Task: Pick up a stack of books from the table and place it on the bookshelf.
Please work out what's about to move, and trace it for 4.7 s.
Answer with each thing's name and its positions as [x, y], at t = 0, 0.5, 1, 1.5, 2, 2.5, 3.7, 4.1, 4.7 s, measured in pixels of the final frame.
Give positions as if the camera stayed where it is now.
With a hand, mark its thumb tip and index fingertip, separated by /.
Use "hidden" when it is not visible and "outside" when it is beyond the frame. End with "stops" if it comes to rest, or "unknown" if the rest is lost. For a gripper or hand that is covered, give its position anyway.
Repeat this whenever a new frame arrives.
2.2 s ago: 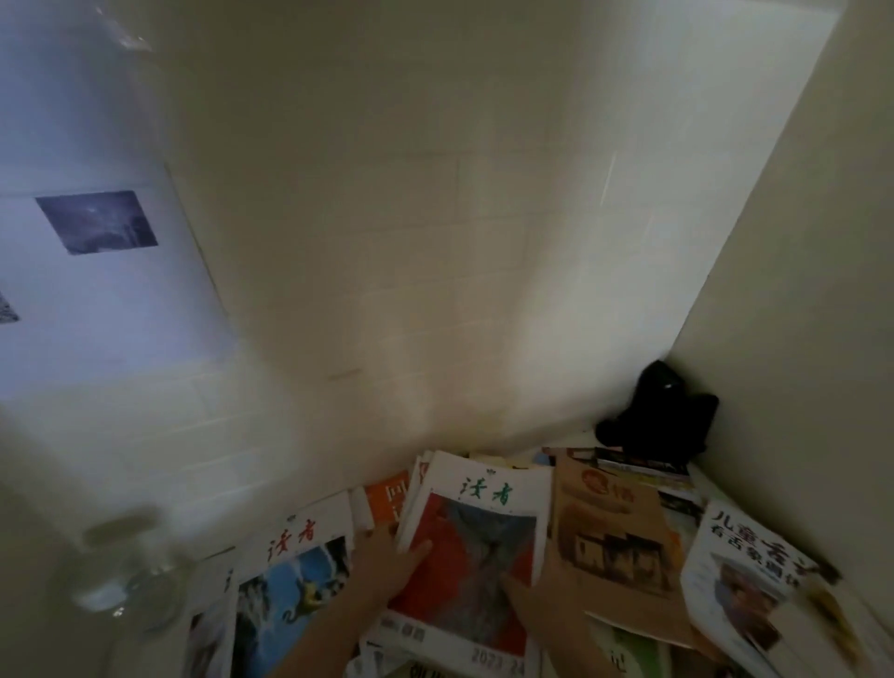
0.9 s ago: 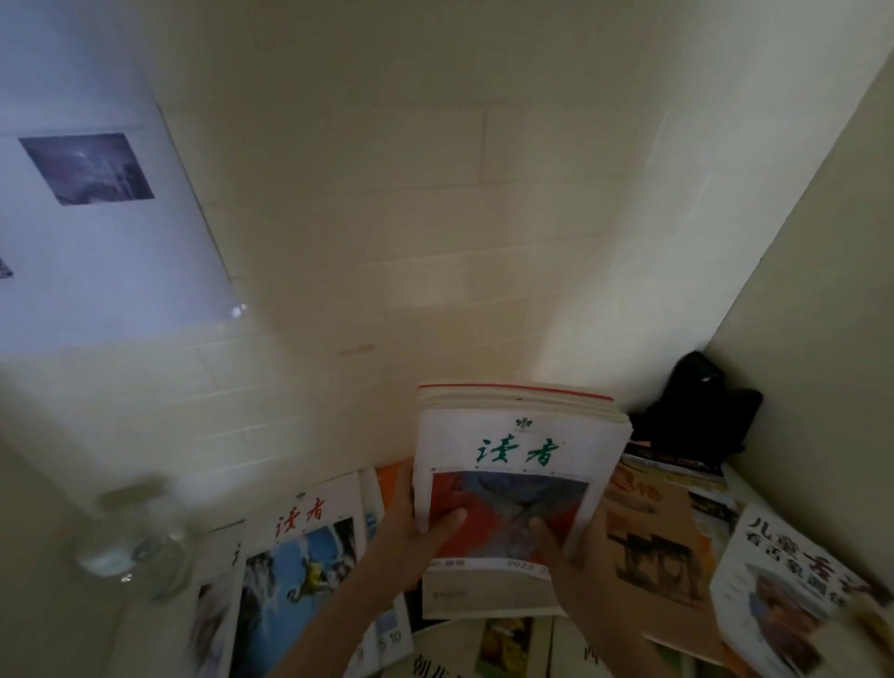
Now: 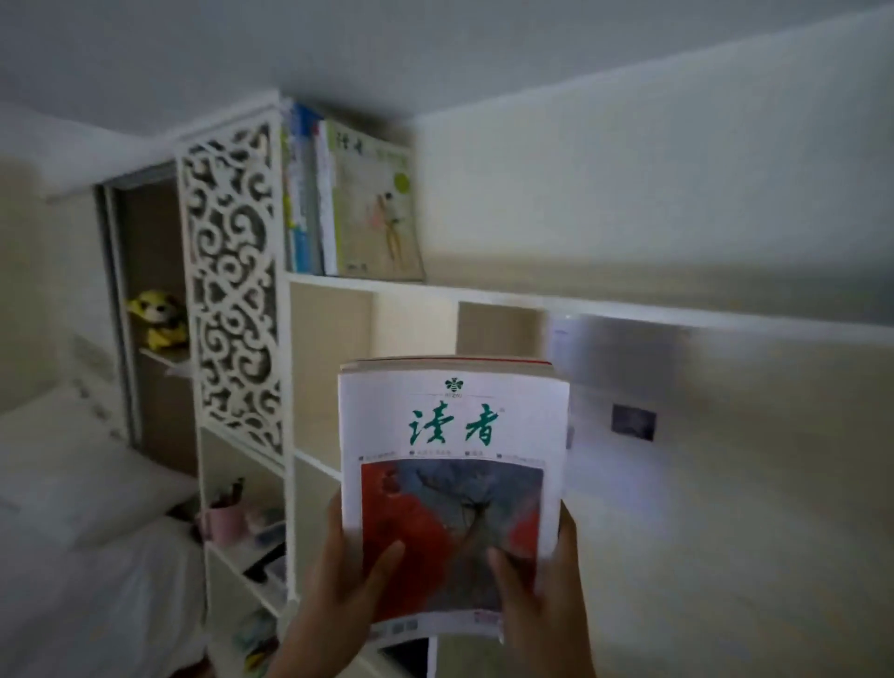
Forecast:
stack of magazines with red and grey cover: [451, 500] [404, 141] [405, 202] [403, 211] [389, 214] [383, 204] hidden hidden hidden
left hand: [409, 546]/[370, 476] [367, 172]/[333, 140] [379, 211]/[351, 191] [365, 248]/[353, 207] [369, 242]/[353, 208] [366, 259]/[353, 229] outside outside outside
right hand: [481, 552]/[520, 486] [446, 172]/[477, 137] [418, 223]/[435, 207] [426, 245]/[427, 216] [399, 245]/[416, 219] [380, 271]/[383, 240] outside outside outside

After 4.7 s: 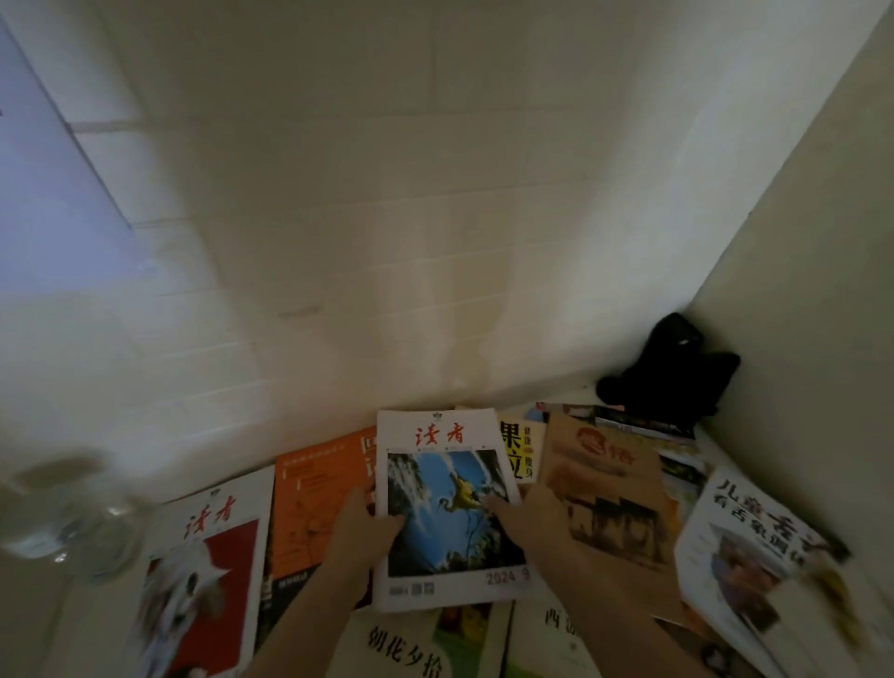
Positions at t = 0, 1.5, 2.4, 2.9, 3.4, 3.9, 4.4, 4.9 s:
stack of magazines with blue bird cover: [447, 509] [481, 535] hidden hidden hidden hidden hidden hidden
brown book with houses on cover: [609, 510] [589, 424] [705, 545] hidden hidden hidden hidden hidden
cream book with yellow flowers on cover: [831, 615] [831, 615] [850, 672] [735, 612] [625, 554] [625, 557] [626, 557] hidden
white children's tongue diagnosis book: [747, 559] [747, 559] [747, 559] [747, 559] [747, 559] [755, 576] [840, 539] [643, 561]
left hand: [404, 515]/[390, 488] [440, 474]/[452, 510] [676, 552]/[662, 534] unknown
right hand: [488, 494]/[504, 500] [654, 455]/[634, 445] outside unknown

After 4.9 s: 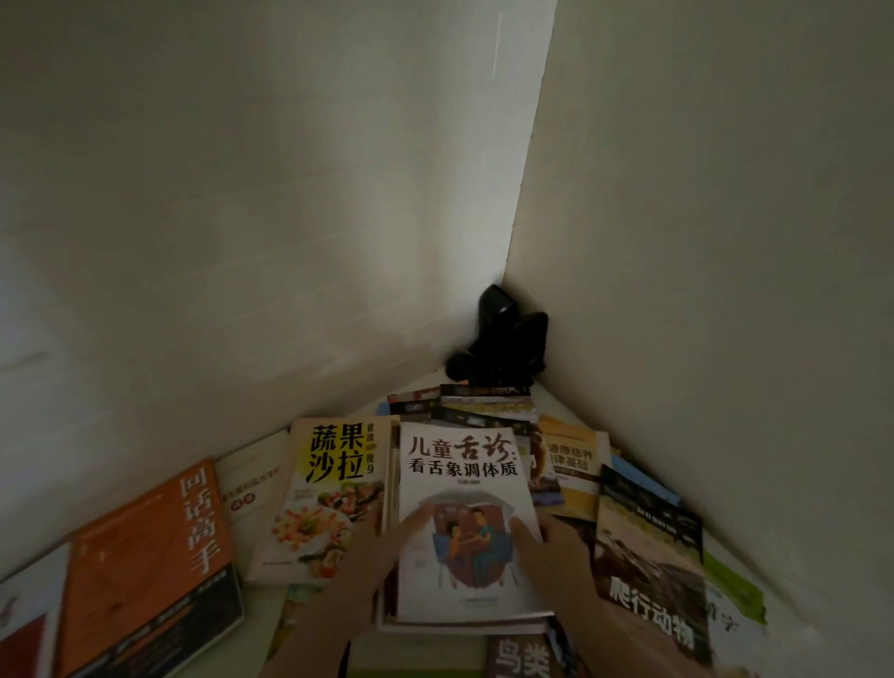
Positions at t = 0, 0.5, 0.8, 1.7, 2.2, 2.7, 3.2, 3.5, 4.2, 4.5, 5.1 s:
white children's tongue diagnosis book: [468, 523] [492, 523] [512, 469] [317, 404] hidden hidden hidden hidden hidden hidden hidden
left hand: [429, 502]/[426, 506] [465, 552]/[430, 476] [457, 495]/[435, 429] [231, 445]/[168, 355] unknown
right hand: [511, 515]/[511, 539] [504, 537]/[512, 494] [521, 496]/[558, 436] [378, 426]/[404, 326] unknown

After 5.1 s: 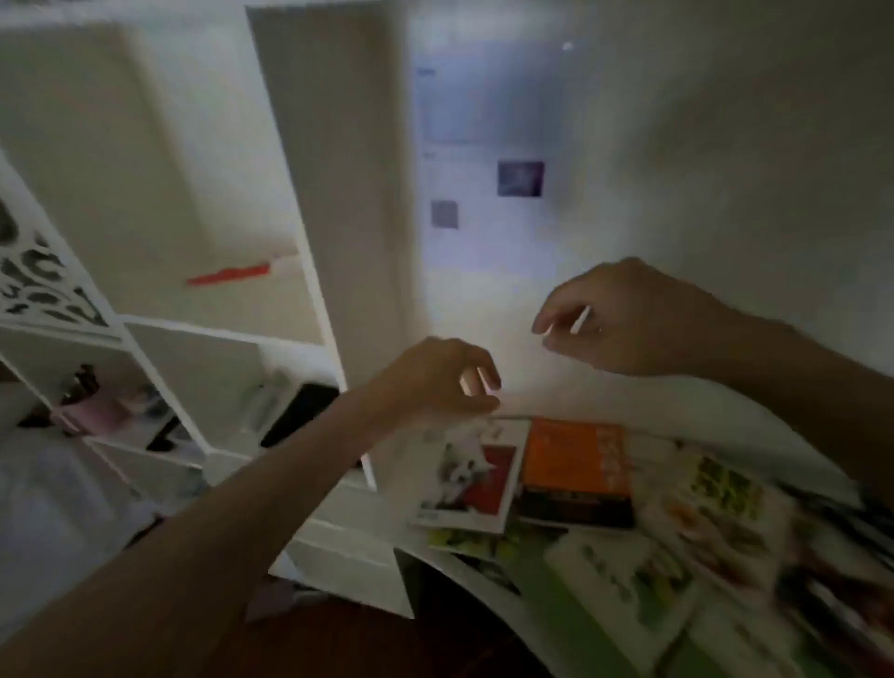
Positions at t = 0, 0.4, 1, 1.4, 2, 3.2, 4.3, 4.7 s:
stack of books with orange and black cover: [576, 472] [583, 469] [609, 477] [614, 598] [612, 600] [718, 522] [822, 575] [624, 506]
left hand: [495, 401]/[495, 391] [567, 522]/[563, 497] [579, 484]/[572, 480] [578, 588]/[560, 541] [599, 586]/[596, 551] [709, 510]/[671, 472] [819, 579]/[794, 507] [629, 511]/[618, 482]
right hand: [542, 345]/[531, 338] [677, 560]/[680, 551] [641, 535]/[650, 519] [606, 676]/[639, 669] [609, 655]/[649, 665] [768, 541]/[777, 555] [881, 628]/outside [672, 520]/[684, 521]

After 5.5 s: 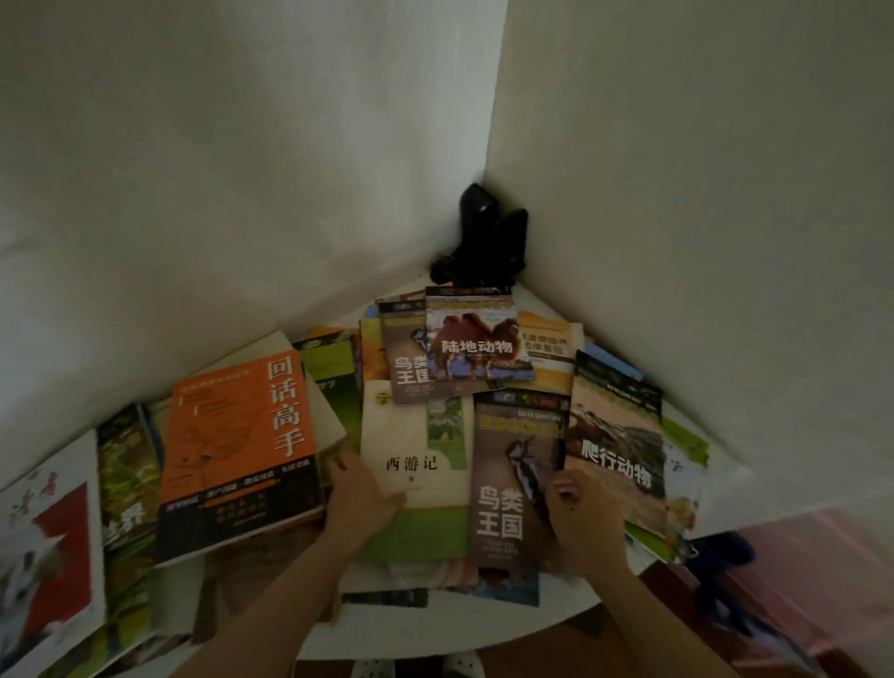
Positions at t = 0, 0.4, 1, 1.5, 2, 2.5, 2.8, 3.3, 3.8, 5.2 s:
cream and green Journey to the West book: [415, 472] [407, 454] [457, 356] [509, 456] [530, 462] [474, 329] [461, 342] [415, 306] [421, 308] [192, 447]
brown reptile book: [616, 445] [626, 452] [523, 481] [573, 435] [530, 566] [485, 423] [479, 426] hidden hidden hidden
grey bird kingdom book: [517, 482] [517, 482] [517, 482] [517, 482] [600, 426] [520, 416] [509, 406] hidden hidden hidden
left hand: [408, 492]/[352, 444] [373, 434]/[361, 429] [397, 336]/[382, 333] [465, 454]/[450, 452] [490, 485]/[469, 437] [446, 338]/[420, 319] [444, 351]/[418, 337] [408, 344]/[374, 302] [410, 340]/[379, 283] [188, 472]/[158, 453]
right hand: [551, 484]/[545, 490] [567, 482]/[621, 449] [478, 518]/[489, 491] [567, 454]/[570, 477] [561, 475]/[574, 461] [500, 336]/[511, 327] [486, 346]/[498, 340] [462, 326]/[485, 281] [434, 339]/[459, 306] [227, 453]/[260, 404]

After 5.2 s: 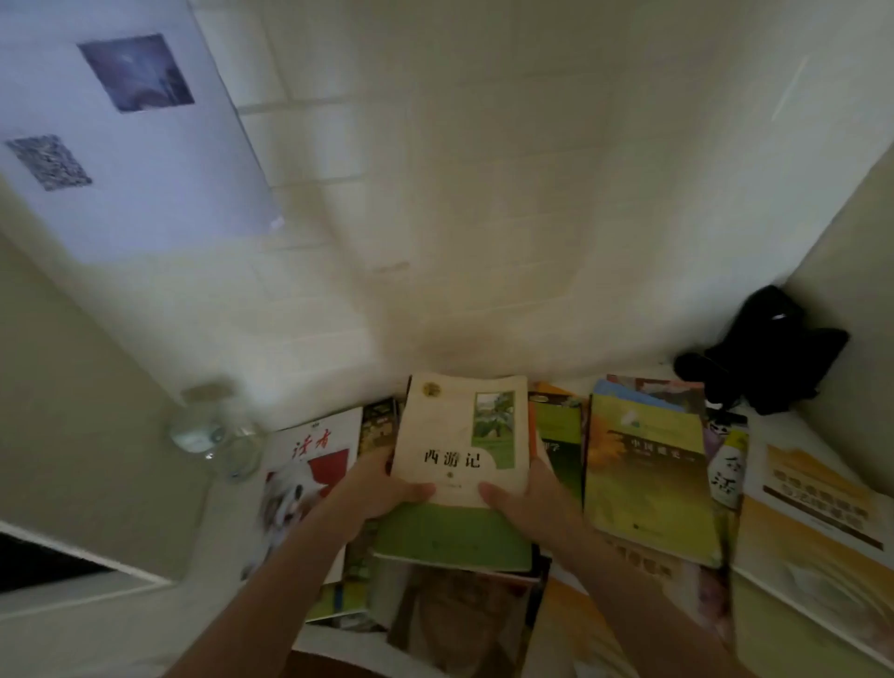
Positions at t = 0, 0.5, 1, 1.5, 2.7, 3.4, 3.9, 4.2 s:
cream and green Journey to the West book: [461, 471] [465, 480] [484, 487] [479, 436] hidden hidden hidden hidden
left hand: [440, 487]/[414, 455] [440, 469]/[413, 444] [454, 498]/[420, 429] [450, 468]/[420, 417] unknown
right hand: [473, 484]/[501, 446] [482, 492]/[519, 499] [506, 501]/[516, 488] [494, 472]/[513, 416] unknown

